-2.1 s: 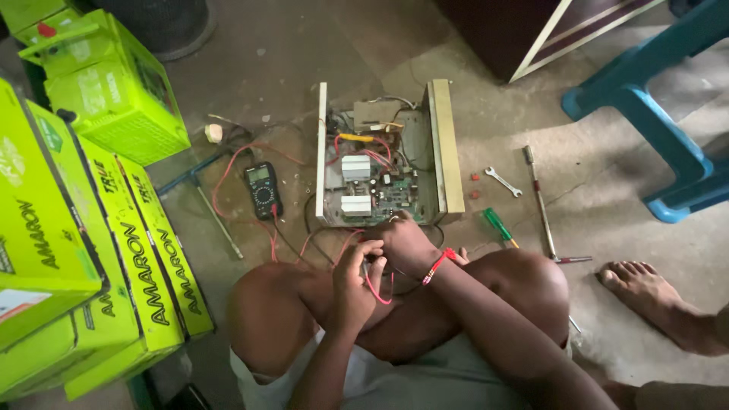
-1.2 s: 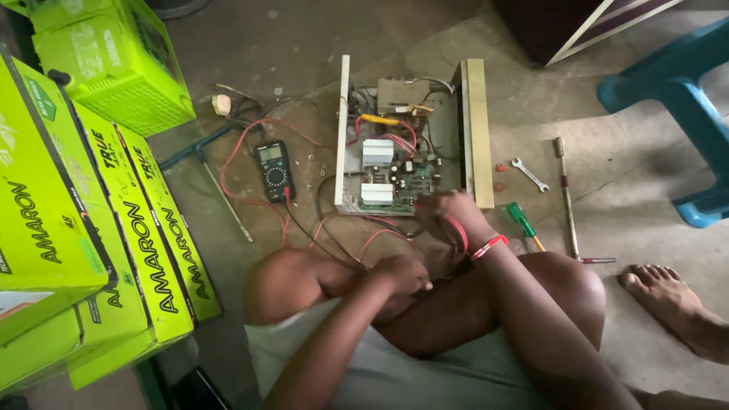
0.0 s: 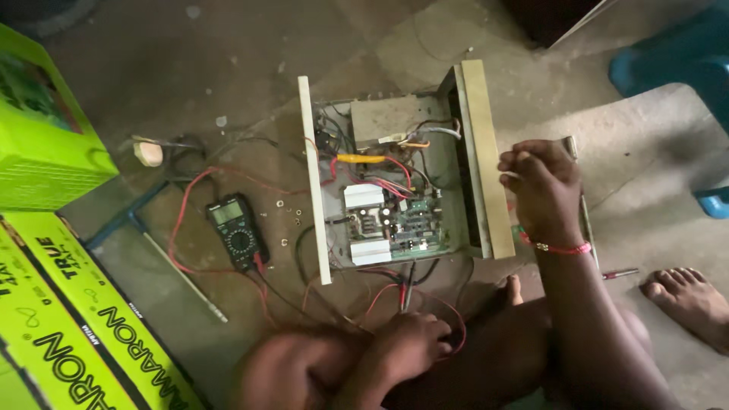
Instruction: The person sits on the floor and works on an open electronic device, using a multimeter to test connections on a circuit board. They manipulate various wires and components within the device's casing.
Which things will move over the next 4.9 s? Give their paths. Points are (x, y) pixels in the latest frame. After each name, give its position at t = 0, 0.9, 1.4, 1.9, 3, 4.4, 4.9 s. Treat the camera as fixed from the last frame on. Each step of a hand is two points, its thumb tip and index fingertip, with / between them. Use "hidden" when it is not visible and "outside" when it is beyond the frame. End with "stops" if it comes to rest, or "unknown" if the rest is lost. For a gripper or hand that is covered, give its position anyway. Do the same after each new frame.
red multimeter probe with lead: (406, 294) (390, 304) (372, 301) (363, 305) stops
left hand: (451, 349)/(443, 336) (435, 353)/(417, 340) (420, 342)/(406, 336) (435, 385)/(436, 357) (350, 218)/(348, 212) (364, 223)/(361, 218) (366, 222)/(364, 217)
right hand: (522, 154)/(519, 147) (429, 247)/(414, 233) (425, 248)/(411, 232) (434, 217)/(424, 205) (431, 212)/(431, 199) (429, 214)/(429, 198) (426, 212)/(424, 200)

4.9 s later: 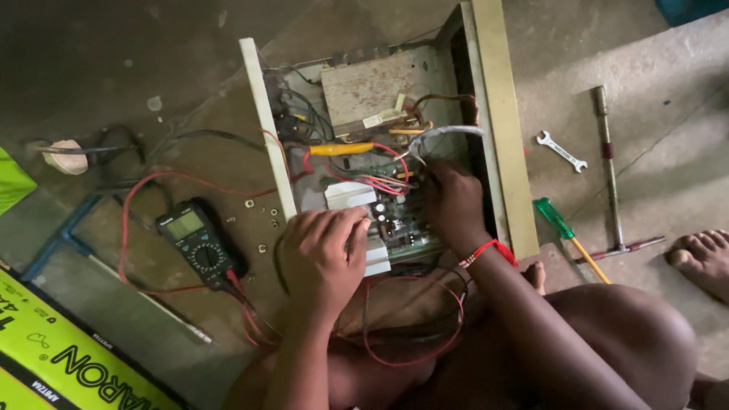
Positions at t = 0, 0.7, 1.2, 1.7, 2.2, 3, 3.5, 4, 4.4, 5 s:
bundle of thin multicoloured wires: (385, 182) (385, 182) (385, 182) (385, 182) (385, 182) (402, 163) (397, 179) (393, 184) stops
left hand: (365, 220)/(361, 214) (363, 221)/(359, 214) (362, 225)/(356, 214) (358, 222)/(356, 210) (364, 205)/(361, 188) (408, 168)/(409, 153) (389, 187)/(390, 170) (389, 187)/(386, 175) stops

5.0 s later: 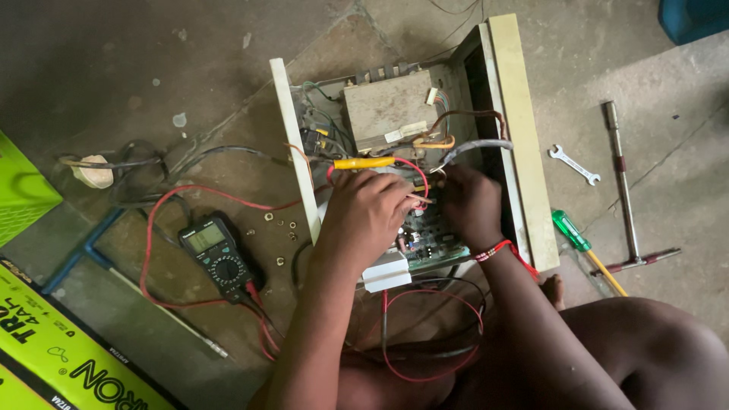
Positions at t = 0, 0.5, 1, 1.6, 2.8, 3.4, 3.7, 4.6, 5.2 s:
left hand: (414, 202)/(409, 192) (414, 203)/(409, 193) (412, 205)/(411, 193) (412, 206)/(410, 192) (410, 206)/(410, 194) (413, 206)/(411, 194) (411, 203)/(411, 190) (411, 199)/(412, 188) (409, 188)/(409, 175)
right hand: (450, 186)/(441, 172) (444, 185)/(439, 179) (440, 189)/(436, 177) (433, 190)/(436, 177) (433, 194)/(432, 176) (424, 203)/(426, 181) (440, 191)/(437, 178) (440, 197)/(437, 185) (435, 196)/(437, 187)

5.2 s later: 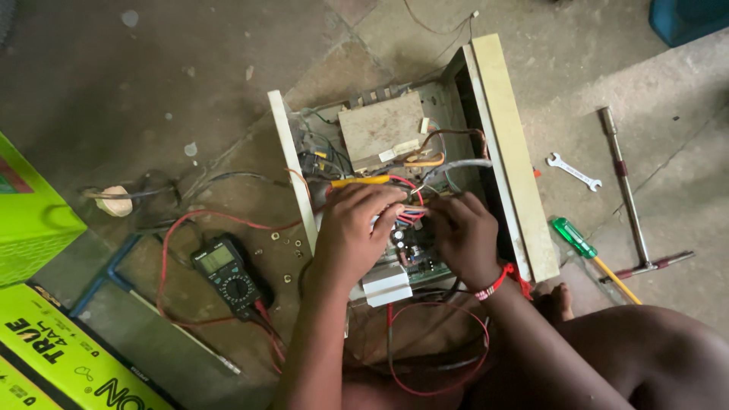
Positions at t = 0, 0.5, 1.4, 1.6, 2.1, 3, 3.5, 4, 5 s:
thick grey-sleeved cable with ring terminal: (458, 164) (458, 164) (446, 172) stops
bundle of thin multicoloured wires: (411, 212) (391, 212) (408, 217) (410, 212) (409, 205) (412, 214) (404, 212) stops
left hand: (400, 205)/(400, 193) (363, 186)/(368, 182) (407, 218)/(403, 210) (408, 213)/(405, 201) (407, 210)/(396, 186) (419, 211)/(404, 199) (400, 209)/(394, 212) (401, 204)/(396, 208) (402, 202)/(395, 204)
right hand: (430, 211)/(432, 203) (428, 208)/(427, 196) (458, 180)/(455, 176) (458, 173)/(456, 168) (436, 195)/(428, 178) (418, 210)/(414, 185) (421, 200)/(420, 183) (417, 202)/(418, 180) (412, 206)/(413, 183)

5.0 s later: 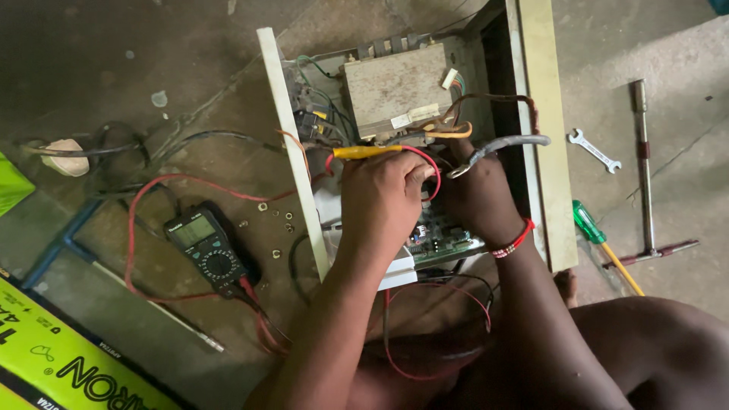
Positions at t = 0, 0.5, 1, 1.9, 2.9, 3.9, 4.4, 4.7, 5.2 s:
thick grey-sleeved cable with ring terminal: (503, 141) (503, 141) (503, 141) (503, 141) (503, 141) (503, 141) (512, 140) (510, 144) (519, 145)
right hand: (434, 171)/(439, 144) (435, 165)/(438, 147) (430, 172)/(437, 143) (432, 168)/(434, 148) (429, 175)/(435, 152) (439, 176)/(436, 151) (570, 153)/(583, 151) (529, 145)/(524, 119) (466, 179)/(469, 143)

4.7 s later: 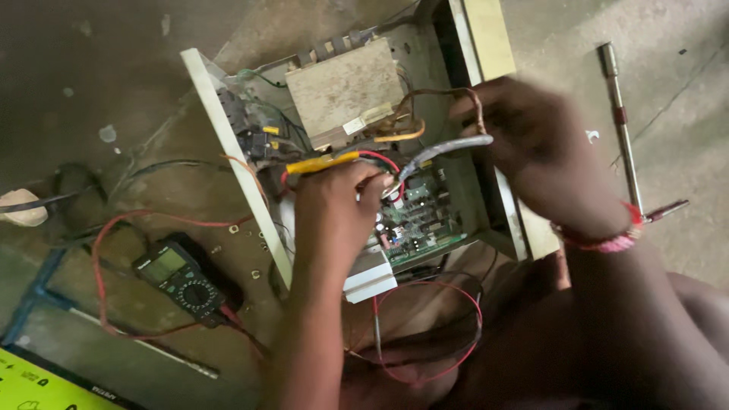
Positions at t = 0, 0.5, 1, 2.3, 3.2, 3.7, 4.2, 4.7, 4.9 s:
right hand: (475, 139)/(466, 114) (427, 178)/(422, 142) (415, 178)/(404, 156) (413, 178)/(423, 159) (410, 175)/(404, 153) (399, 172)/(404, 161) (393, 168)/(398, 153) (397, 172)/(402, 160) (393, 175)/(395, 157)

